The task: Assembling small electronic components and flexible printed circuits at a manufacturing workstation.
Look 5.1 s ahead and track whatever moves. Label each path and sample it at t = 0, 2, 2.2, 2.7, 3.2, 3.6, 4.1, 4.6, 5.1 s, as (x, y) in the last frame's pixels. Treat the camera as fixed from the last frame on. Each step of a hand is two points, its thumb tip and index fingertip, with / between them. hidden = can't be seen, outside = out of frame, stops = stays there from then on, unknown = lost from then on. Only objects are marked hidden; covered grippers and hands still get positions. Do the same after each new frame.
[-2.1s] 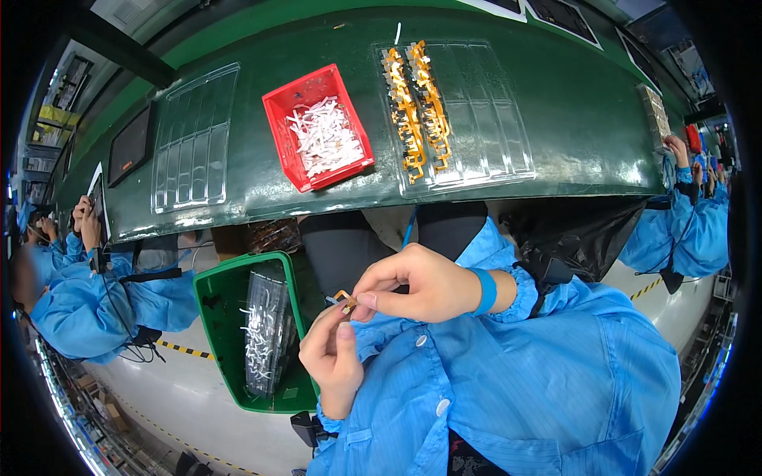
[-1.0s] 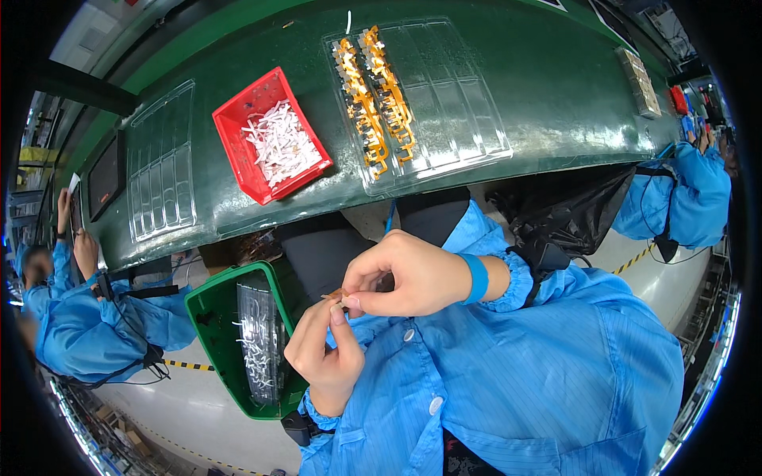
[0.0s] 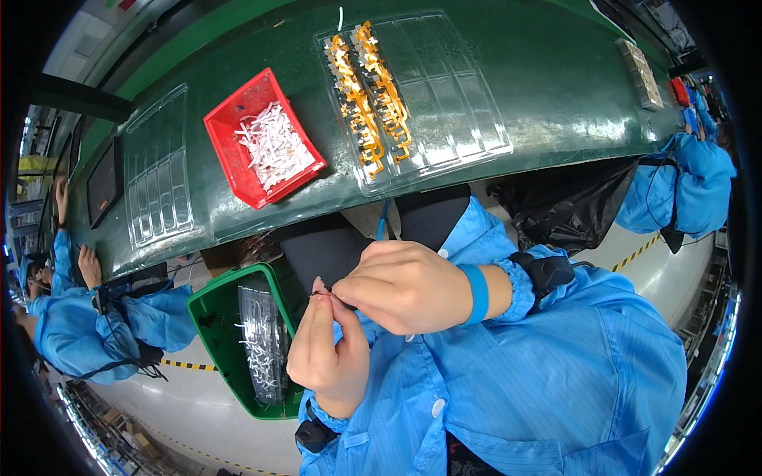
orange flexible circuit cable: (327, 293) outside outside outside outside stops
orange flexible circuit cable: hidden hidden hidden hidden hidden hidden hidden (372, 118) (395, 74)
left hand: (327, 299)/(320, 288) outside outside outside outside outside (411, 159)/(409, 136) (400, 141)/(394, 139) (386, 69)/(383, 59)
right hand: (357, 304)/(342, 292) (491, 69)/(474, 62) (485, 91)/(474, 92) (497, 103)/(489, 104) (509, 104)/(502, 106) (510, 101)/(505, 104) (478, 164)/(468, 131) (475, 162)/(466, 132) (477, 149)/(470, 119)

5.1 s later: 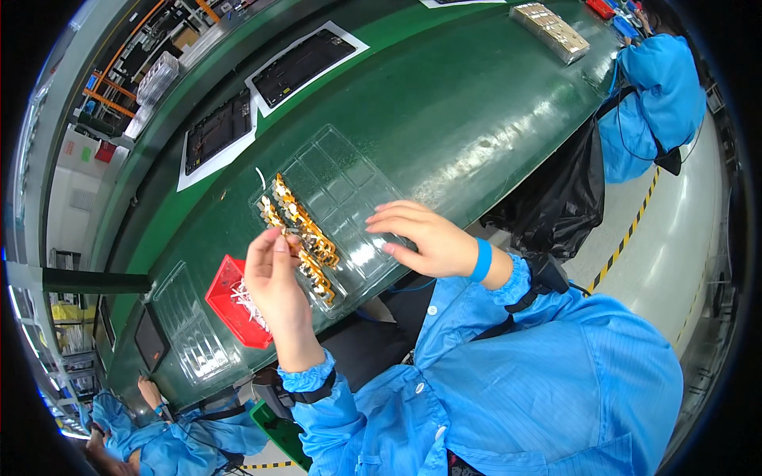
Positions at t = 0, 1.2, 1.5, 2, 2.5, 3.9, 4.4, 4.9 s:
orange flexible circuit cable: (293, 238) (315, 388) (308, 395) (311, 415) (296, 418) (317, 429) (319, 428) (318, 423)
left hand: (283, 241)/(280, 230) (305, 391)/(303, 377) (310, 399)/(293, 396) (318, 420)/(309, 417) (314, 456)/(305, 452) (328, 433)/(313, 436) (329, 430)/(320, 433) (326, 426)/(319, 428)
right hand: (389, 252)/(371, 232) (327, 395)/(327, 390) (322, 398)/(322, 398) (326, 419)/(322, 415) (303, 419)/(308, 421) (320, 428)/(322, 425) (320, 428)/(321, 424) (320, 423)/(321, 418)

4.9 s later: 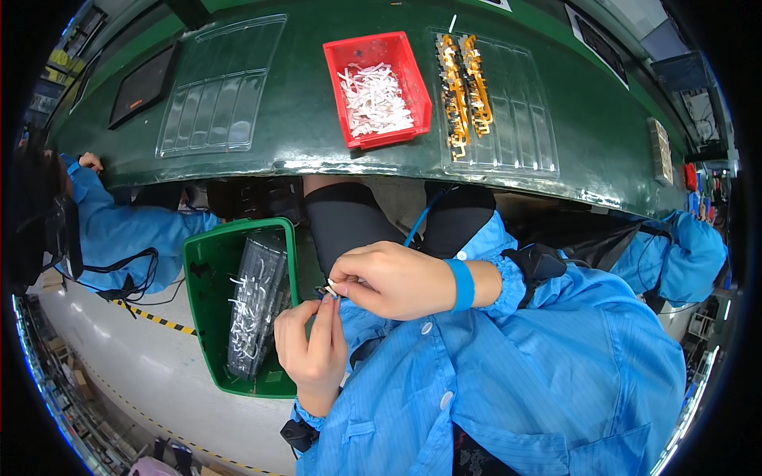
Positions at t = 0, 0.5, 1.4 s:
orange flexible circuit cable: (330, 292) (331, 287) (339, 308)
right hand: (342, 291)/(340, 286) (347, 288)/(346, 285) (352, 307)/(354, 308)

